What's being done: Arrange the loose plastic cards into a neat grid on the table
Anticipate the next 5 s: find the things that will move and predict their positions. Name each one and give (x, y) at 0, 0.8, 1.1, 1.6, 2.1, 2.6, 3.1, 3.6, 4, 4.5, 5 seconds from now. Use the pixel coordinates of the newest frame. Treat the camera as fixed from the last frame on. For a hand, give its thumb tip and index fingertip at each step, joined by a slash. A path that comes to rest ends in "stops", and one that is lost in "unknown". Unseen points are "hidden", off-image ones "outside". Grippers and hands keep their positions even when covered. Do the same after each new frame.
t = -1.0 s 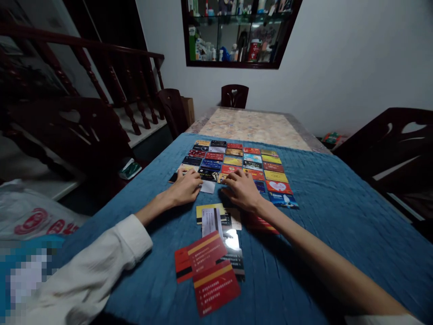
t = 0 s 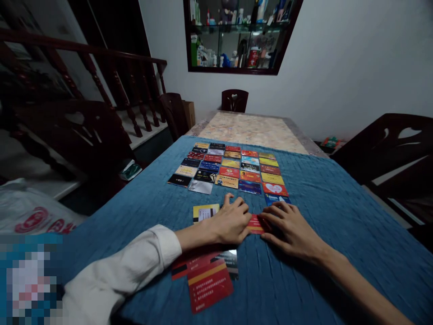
red card with gold lettering: (256, 224) (258, 222) (260, 219) (259, 215) (259, 214) (257, 213) (257, 213) (255, 209) (249, 184) (239, 154) (233, 145)
left hand: (253, 230)/(247, 223) (252, 229)/(245, 227) (251, 220)/(249, 221) (241, 212)/(254, 208) (240, 213)/(252, 207) (241, 212)/(253, 204) (243, 217)/(250, 204) (243, 217)/(245, 204) (236, 193)/(240, 181) (230, 160)/(233, 155) (228, 149)/(229, 146)
right hand: (260, 233)/(256, 218) (265, 228)/(260, 225) (267, 220)/(263, 220) (271, 213)/(263, 208) (269, 216)/(260, 207) (267, 218)/(258, 203) (266, 218)/(256, 201) (264, 218)/(259, 201) (257, 194)/(250, 177) (248, 162)/(244, 155) (242, 149)/(239, 146)

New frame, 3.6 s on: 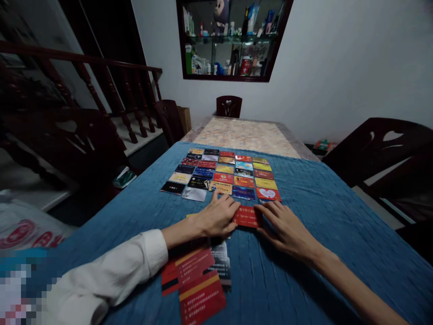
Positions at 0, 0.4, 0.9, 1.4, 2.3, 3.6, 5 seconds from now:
red card with gold lettering: (247, 217) (241, 193) (232, 162) (227, 153) (229, 150) (227, 154) (227, 154)
left hand: (237, 225)/(238, 211) (229, 200)/(233, 188) (224, 167)/(226, 161) (222, 156)/(223, 153) (220, 156)/(222, 157) (218, 159)/(223, 159) (202, 221)/(212, 218)
right hand: (258, 226)/(252, 208) (250, 201)/(243, 184) (241, 169)/(238, 162) (235, 156)/(233, 152) (233, 157)/(232, 155) (237, 156)/(235, 158) (224, 213)/(219, 215)

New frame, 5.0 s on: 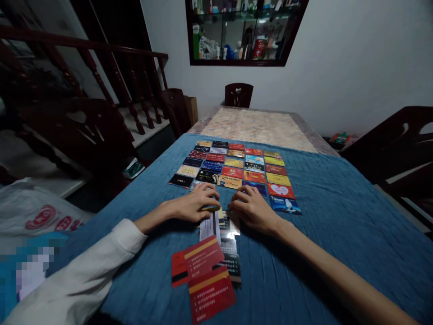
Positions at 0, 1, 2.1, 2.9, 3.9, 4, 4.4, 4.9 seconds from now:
pale lavender card: (209, 227) (229, 218) (231, 215) (234, 202) (239, 196) (241, 195) (252, 197) (237, 199)
left hand: (211, 215)/(221, 212) (227, 210)/(227, 204) (223, 219)/(229, 214) (221, 201)/(223, 206) (224, 201)/(227, 204) (225, 201)/(229, 203) (232, 200)/(237, 199) (231, 200)/(234, 201)
right hand: (233, 208)/(228, 209) (229, 228)/(234, 212) (240, 225)/(236, 216) (245, 206)/(243, 212) (252, 198)/(250, 199) (254, 196)/(252, 197) (256, 192)/(248, 191) (241, 200)/(237, 197)

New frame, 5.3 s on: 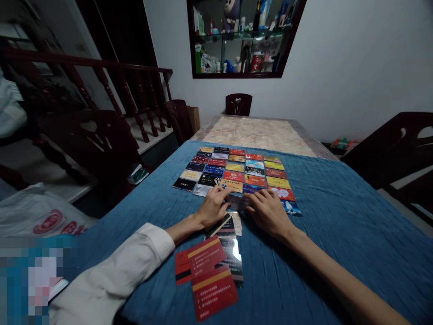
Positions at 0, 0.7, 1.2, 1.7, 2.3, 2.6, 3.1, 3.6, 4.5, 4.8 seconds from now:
pale lavender card: (237, 203) (240, 202) (239, 199) (236, 192) (222, 166) (219, 157) stops
left hand: (227, 203)/(235, 194) (227, 204)/(234, 195) (228, 206)/(235, 188) (224, 201)/(231, 186) (213, 173)/(218, 163) (211, 163)/(215, 157) (211, 159)/(214, 155) (211, 159)/(214, 158) unknown
right hand: (248, 204)/(242, 197) (252, 211)/(242, 194) (252, 205)/(246, 191) (247, 200)/(243, 186) (233, 173)/(227, 163) (228, 162)/(226, 159) (226, 157)/(224, 156) stops

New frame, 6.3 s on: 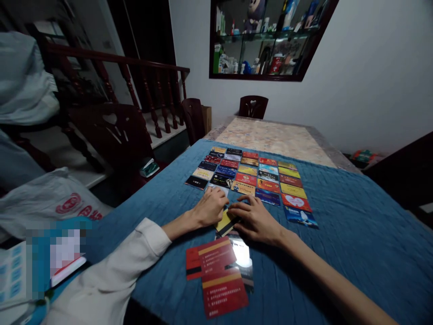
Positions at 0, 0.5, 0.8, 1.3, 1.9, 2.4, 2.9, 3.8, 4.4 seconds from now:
yellow card with black stripe: (225, 222) (228, 220) (227, 217) (227, 215) (233, 205) (234, 203) (232, 205) (238, 198) (243, 193)
left hand: (221, 206)/(226, 208) (227, 210)/(227, 212) (228, 226)/(227, 216) (226, 227)/(225, 215) (225, 201)/(225, 206) (222, 201)/(227, 200) (221, 206)/(230, 202) (225, 200)/(232, 192) (231, 199)/(241, 186)
right hand: (234, 225)/(226, 216) (235, 225)/(232, 217) (237, 223)/(233, 217) (237, 222)/(233, 216) (244, 204)/(237, 202) (247, 204)/(238, 198) (244, 209)/(235, 200) (248, 206)/(241, 192) (252, 202)/(248, 187)

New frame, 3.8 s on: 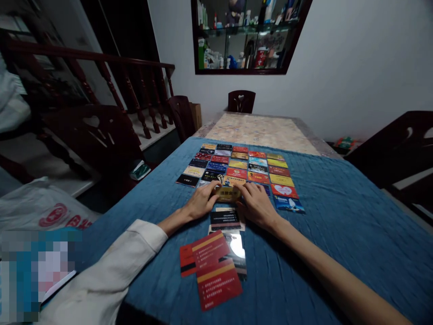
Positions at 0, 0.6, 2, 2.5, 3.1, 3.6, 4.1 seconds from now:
left hand: (217, 196)/(223, 187) (222, 195)/(231, 180) (224, 197)/(225, 194) (224, 197)/(225, 196) (216, 212)/(220, 209) (215, 220)/(222, 216) (218, 226)/(222, 216)
right hand: (239, 200)/(232, 186) (243, 195)/(238, 181) (237, 200)/(239, 195) (237, 200)/(238, 195) (233, 206)/(230, 198) (234, 231)/(228, 213) (234, 226)/(229, 214)

